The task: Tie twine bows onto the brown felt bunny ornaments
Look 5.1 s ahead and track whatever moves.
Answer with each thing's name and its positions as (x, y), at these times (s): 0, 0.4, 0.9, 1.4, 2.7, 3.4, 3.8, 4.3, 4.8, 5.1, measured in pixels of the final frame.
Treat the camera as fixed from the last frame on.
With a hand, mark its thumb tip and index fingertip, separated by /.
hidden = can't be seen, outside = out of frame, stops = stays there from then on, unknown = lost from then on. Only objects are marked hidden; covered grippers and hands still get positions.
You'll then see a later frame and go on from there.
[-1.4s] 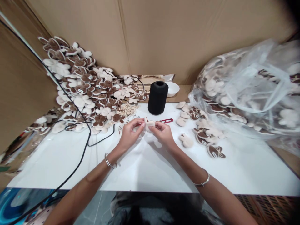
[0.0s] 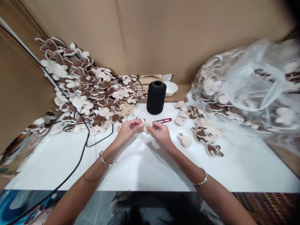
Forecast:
right hand: (148, 127)/(149, 129) (149, 126)/(150, 129) (148, 128)/(149, 131) (149, 126)/(150, 127) (150, 129)/(147, 129) (148, 130)/(147, 122) (144, 128)/(146, 128) (146, 128)/(148, 132) (146, 129)/(148, 132) (149, 122)/(148, 130)

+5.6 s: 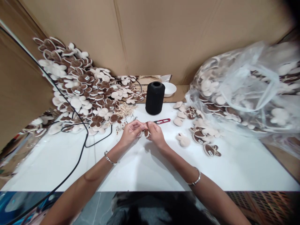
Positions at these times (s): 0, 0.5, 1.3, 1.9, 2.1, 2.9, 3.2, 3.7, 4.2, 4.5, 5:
brown and cream felt bunny ornament: (147, 130) (158, 119) (151, 124) (150, 130) (148, 128) (144, 125) (147, 123) (149, 123) (147, 124) (144, 128) (146, 129)
left hand: (147, 126)/(144, 128) (139, 124)/(137, 127) (137, 124)/(139, 125) (145, 134)/(148, 133) (144, 132)/(145, 131) (137, 123)/(137, 124) (139, 125)/(138, 126) (138, 125)/(140, 126) (143, 129)/(147, 127) (142, 128)/(141, 123) (140, 127)/(139, 129)
right hand: (148, 120)/(147, 129) (163, 111)/(157, 116) (153, 117)/(150, 123) (147, 126)/(150, 131) (148, 122)/(147, 130) (147, 129)/(150, 130) (149, 126)/(151, 126) (151, 125)/(151, 125) (148, 126)/(150, 131) (146, 128)/(148, 133) (145, 130)/(150, 137)

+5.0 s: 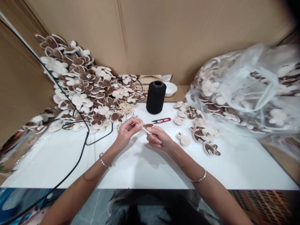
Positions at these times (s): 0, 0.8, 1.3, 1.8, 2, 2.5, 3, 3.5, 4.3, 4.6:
brown and cream felt bunny ornament: (148, 128) (148, 124) (147, 126) (147, 129) (146, 132) (153, 122) (155, 122) (148, 131) (146, 131) (144, 130)
left hand: (141, 125)/(141, 127) (143, 127)/(142, 129) (146, 127)/(145, 129) (146, 127)/(144, 130) (147, 128)/(145, 131) (133, 119)/(133, 121) (126, 117)/(126, 112) (147, 130)/(145, 131) (146, 128)/(145, 129) (142, 126)/(140, 127)
right hand: (146, 128)/(151, 135) (146, 128)/(148, 130) (148, 126)/(147, 127) (149, 128)/(149, 131) (147, 129)/(146, 132) (159, 120)/(157, 121) (160, 119)/(158, 119) (151, 128)/(148, 127) (150, 126)/(150, 131) (159, 121)/(156, 121)

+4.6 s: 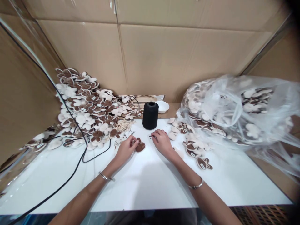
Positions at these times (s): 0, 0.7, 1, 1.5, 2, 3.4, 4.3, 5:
brown and cream felt bunny ornament: (140, 146) (142, 147) (143, 147) (145, 149) (146, 149) (145, 149) stops
left hand: (138, 141)/(136, 143) (142, 144)/(139, 142) (142, 143)/(138, 140) (143, 143)/(141, 143) (143, 144)/(142, 146) (142, 143)/(141, 143) (140, 149)/(142, 148) (139, 148)/(142, 147)
right hand: (154, 136)/(151, 136) (143, 143)/(145, 148) (144, 140)/(146, 147) (145, 141)/(148, 148) (149, 140)/(148, 144) (149, 143)/(147, 145) (149, 147)/(144, 147) (151, 147)/(145, 148)

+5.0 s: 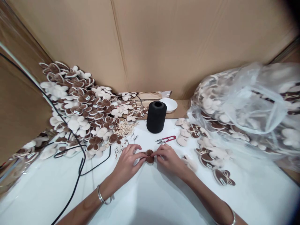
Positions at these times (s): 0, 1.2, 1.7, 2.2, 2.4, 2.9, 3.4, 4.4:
left hand: (144, 158)/(148, 157) (148, 161)/(147, 161) (147, 157)/(148, 158) (148, 157)/(148, 153) (147, 157)/(148, 153) (147, 157)/(147, 154) (156, 121)/(166, 104) (151, 130)/(150, 130)
right hand: (158, 156)/(150, 157) (151, 163)/(153, 162) (154, 156)/(151, 156) (149, 158)/(150, 156) (149, 157)/(151, 156) (149, 156)/(151, 156) (152, 157)/(152, 155) (151, 161)/(152, 159)

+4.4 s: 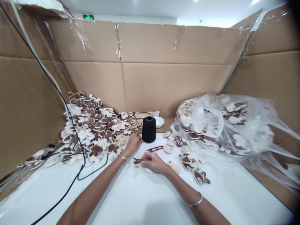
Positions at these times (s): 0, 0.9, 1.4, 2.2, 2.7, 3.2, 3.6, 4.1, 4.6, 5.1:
brown and cream felt bunny ornament: (139, 161) (146, 147) (148, 145) (146, 141) (149, 141) (146, 142) (138, 149) (140, 147) (139, 145) (140, 144)
left hand: (143, 141)/(142, 142) (139, 144)/(137, 143) (141, 142)/(141, 144) (141, 143)/(140, 139) (140, 142)/(139, 145) (138, 142)/(137, 143) (132, 145)/(133, 146) (136, 157)/(135, 159) (138, 160)/(136, 163) (137, 160)/(135, 163)
right hand: (141, 163)/(142, 163) (148, 149)/(149, 150) (150, 148)/(150, 149) (149, 144)/(149, 145) (152, 143)/(152, 145) (149, 144)/(150, 146) (141, 150)/(141, 150) (143, 148)/(142, 148) stops

